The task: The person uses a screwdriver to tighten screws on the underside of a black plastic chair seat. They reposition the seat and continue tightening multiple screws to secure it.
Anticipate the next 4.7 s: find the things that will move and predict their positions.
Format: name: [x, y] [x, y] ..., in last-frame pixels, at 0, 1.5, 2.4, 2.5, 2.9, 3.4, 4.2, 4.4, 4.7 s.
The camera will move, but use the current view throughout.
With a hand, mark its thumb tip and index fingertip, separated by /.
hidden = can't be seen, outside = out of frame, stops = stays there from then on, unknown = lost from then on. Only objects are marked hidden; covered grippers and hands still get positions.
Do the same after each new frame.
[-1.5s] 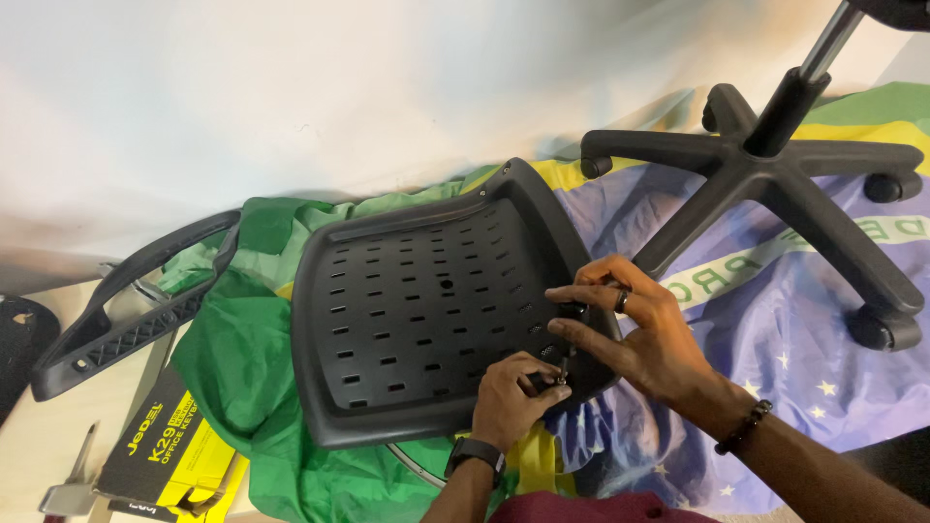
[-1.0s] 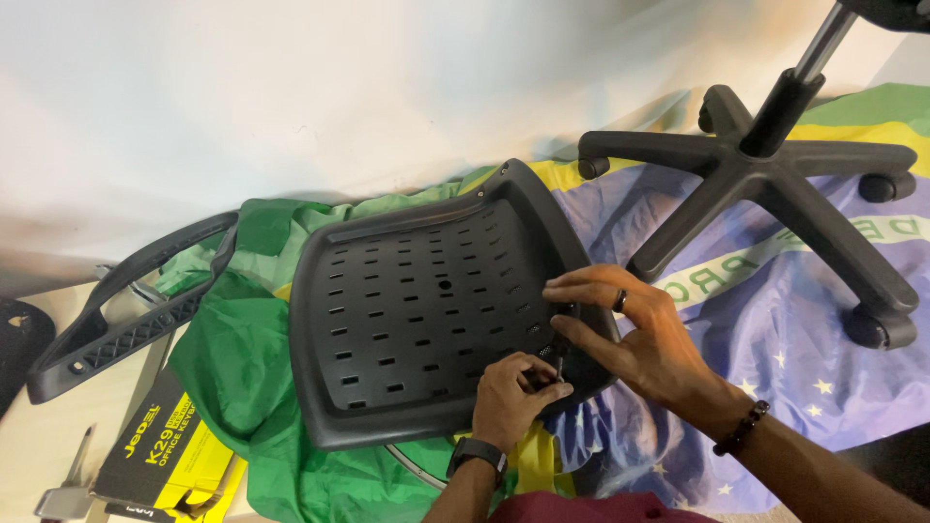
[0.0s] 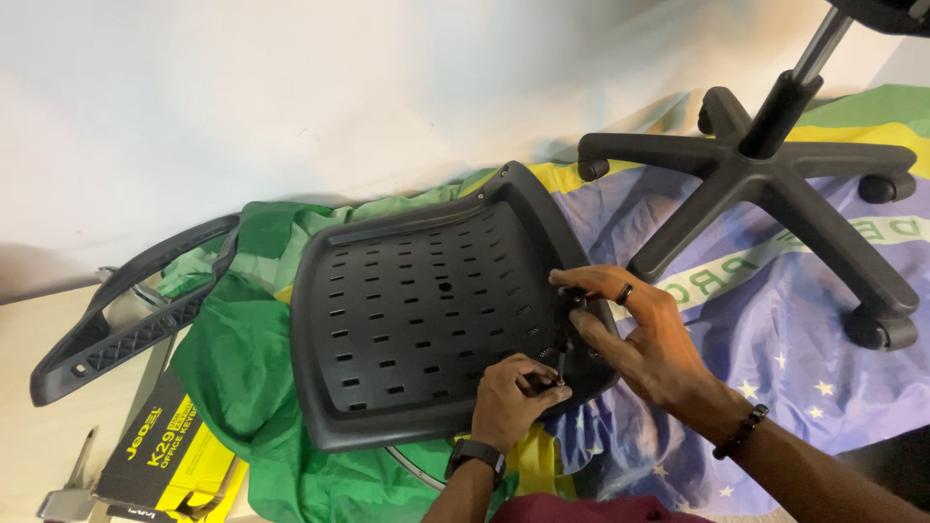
right hand: [578, 321]/[560, 285] [550, 328]/[547, 302] [555, 330]/[550, 300] [563, 331]/[555, 300] [558, 329]/[558, 303] [548, 338]/[547, 307] [575, 331]/[555, 309] [559, 339]/[556, 308] [567, 337]/[559, 306]

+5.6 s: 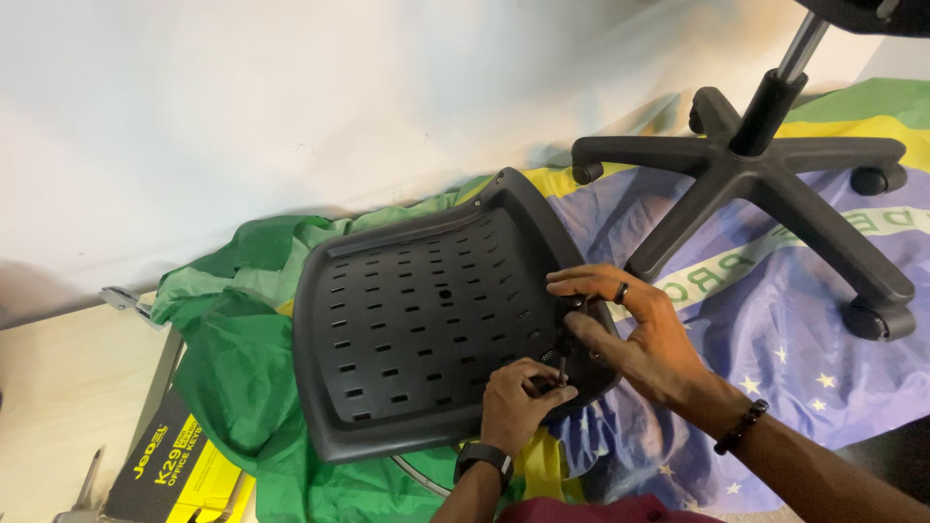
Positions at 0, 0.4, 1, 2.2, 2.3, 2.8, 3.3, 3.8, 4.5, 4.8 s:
black-handled screwdriver: [565, 334] [571, 331] [562, 337] [552, 328] [553, 326] [554, 320] [558, 312] [559, 310] [657, 282] [711, 326]
left hand: [575, 392]/[560, 382] [572, 393]/[559, 383] [574, 387]/[551, 383] [570, 380]/[547, 376] [572, 380]/[550, 378] [575, 384]/[554, 377] [578, 372]/[555, 362] [577, 381]/[553, 377] [569, 398]/[546, 392] [569, 377]/[548, 383]
right hand: [570, 321]/[555, 294] [580, 312]/[556, 283] [552, 335]/[540, 300] [544, 327]/[542, 290] [543, 327]/[540, 290] [555, 313]/[539, 273] [553, 312]/[541, 269] [566, 308]/[547, 286] [655, 230]/[653, 199] [659, 242]/[642, 246]

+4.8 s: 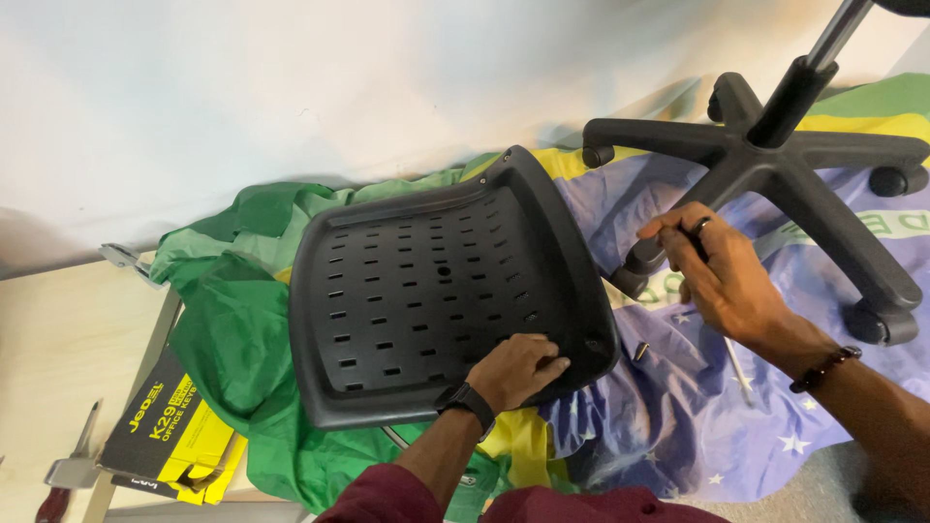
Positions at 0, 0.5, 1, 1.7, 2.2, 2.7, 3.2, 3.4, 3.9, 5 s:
black-handled screwdriver: [712, 320] [667, 319] [658, 323] [678, 343] [674, 345] [690, 354] [642, 328] [626, 346] stops
left hand: [567, 363]/[545, 367] [562, 356]/[540, 364] [565, 361]/[543, 360] [569, 350]/[540, 366] [570, 357]/[547, 366] [570, 354]/[549, 369] [580, 354]/[561, 360] [565, 343]/[559, 371] [569, 366]/[547, 370] [576, 372]/[551, 366]
right hand: [667, 233]/[649, 236] [607, 289]/[597, 288] [597, 294]/[587, 294] [597, 285]/[584, 285] [601, 284]/[586, 285] [606, 288]/[595, 290] [604, 325]/[592, 321] [588, 351]/[585, 351] [600, 352]/[588, 348] [588, 354]/[587, 355]

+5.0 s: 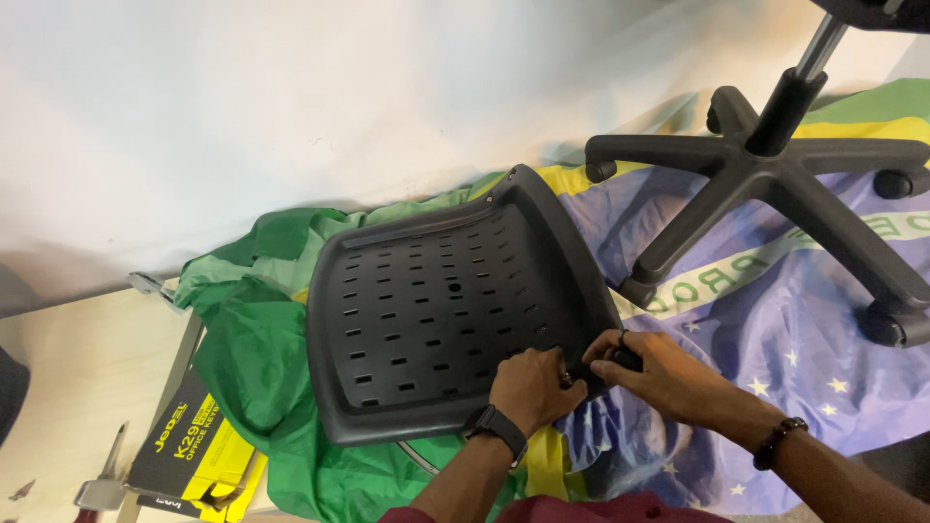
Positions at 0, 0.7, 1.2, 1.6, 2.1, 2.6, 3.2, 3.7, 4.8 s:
left hand: [581, 385]/[556, 380] [575, 385]/[557, 388] [576, 359]/[548, 374] [582, 383]/[562, 385] [584, 369]/[552, 382] [581, 374]/[556, 387] [588, 379]/[558, 377] [567, 370]/[584, 405] [601, 353]/[609, 376]
right hand: [589, 367]/[589, 368] [601, 368]/[603, 364] [602, 371]/[605, 366] [598, 377]/[600, 377] [595, 376]/[597, 376] [591, 377]/[590, 368] [592, 384]/[586, 369] [596, 395]/[595, 376] [610, 364]/[622, 366]

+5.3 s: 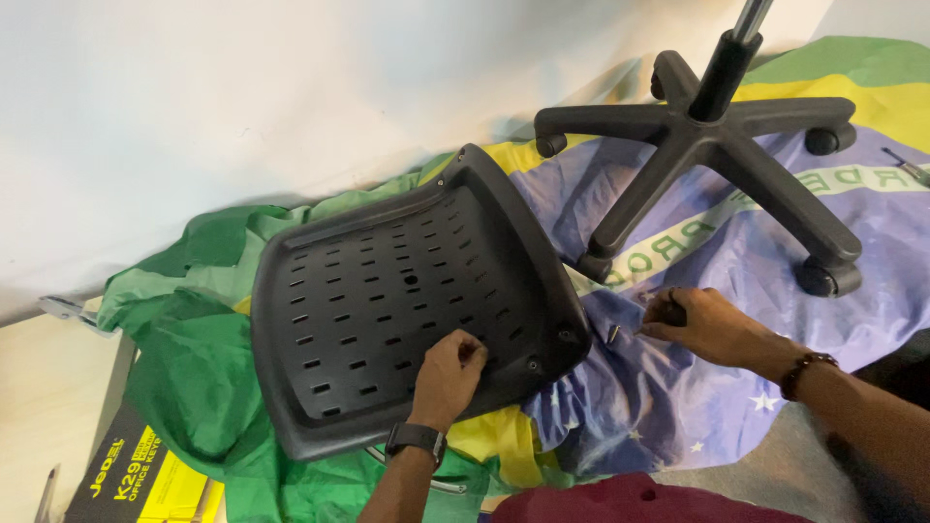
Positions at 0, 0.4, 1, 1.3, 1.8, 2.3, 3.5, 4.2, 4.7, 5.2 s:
black-handled screwdriver: [671, 314] [633, 307] [644, 214] [557, 153] [487, 179] [483, 180] [478, 193] [477, 194] [485, 195] [493, 205]
left hand: [486, 351]/[480, 351] [483, 363]/[478, 362] [493, 336]/[481, 319] [496, 313]/[468, 287] [515, 328]/[478, 299] [524, 329]/[484, 299] [520, 333]/[486, 301] [484, 330]/[461, 308] [478, 309]/[457, 292] [506, 229]/[496, 223]
right hand: [639, 330]/[654, 325] [621, 322]/[630, 312] [607, 182]/[614, 175] [539, 120]/[547, 98] [471, 157]/[478, 150] [457, 162]/[474, 152] [467, 196]/[480, 178] [483, 208]/[481, 186] [486, 194]/[471, 190] [484, 207]/[469, 173]

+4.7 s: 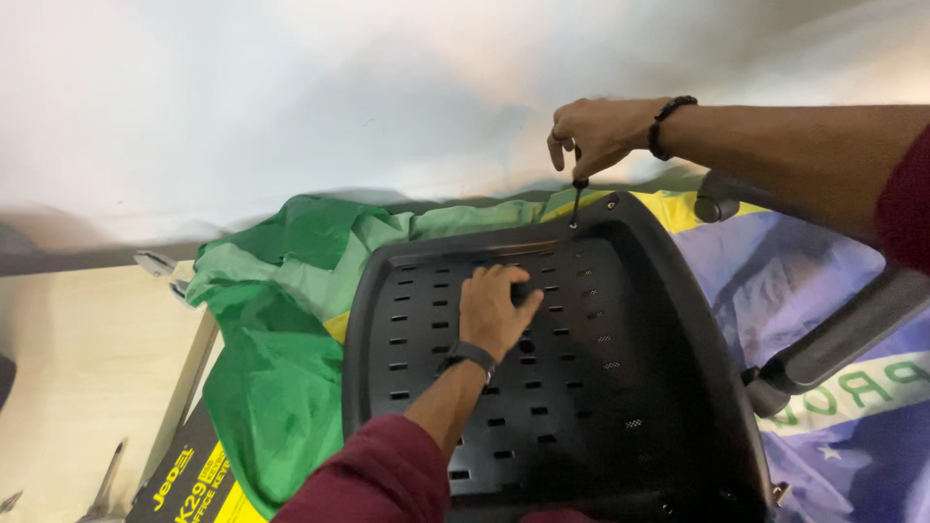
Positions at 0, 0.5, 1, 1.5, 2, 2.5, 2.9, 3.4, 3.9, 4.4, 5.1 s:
black-handled screwdriver: [580, 174] [589, 188] [580, 192] [581, 196] [585, 201] [591, 197] [586, 191] [568, 180] stops
left hand: [541, 294]/[521, 271] [592, 216]/[582, 207] [593, 191]/[579, 162] [600, 176]/[590, 157] [608, 187]/[591, 168] [600, 205]/[588, 183] [575, 235]/[558, 213] [510, 325]/[501, 304] [509, 318]/[497, 301] [507, 316]/[494, 300] unknown
right hand: [582, 174]/[566, 165] [584, 189]/[577, 147] [577, 173]/[571, 146] [583, 167]/[581, 149] [588, 167]/[598, 154] [587, 165]/[598, 155] [591, 164]/[584, 144] [565, 162]/[555, 141] [562, 153]/[554, 133] [564, 146]/[561, 135] [560, 148]/[562, 127]

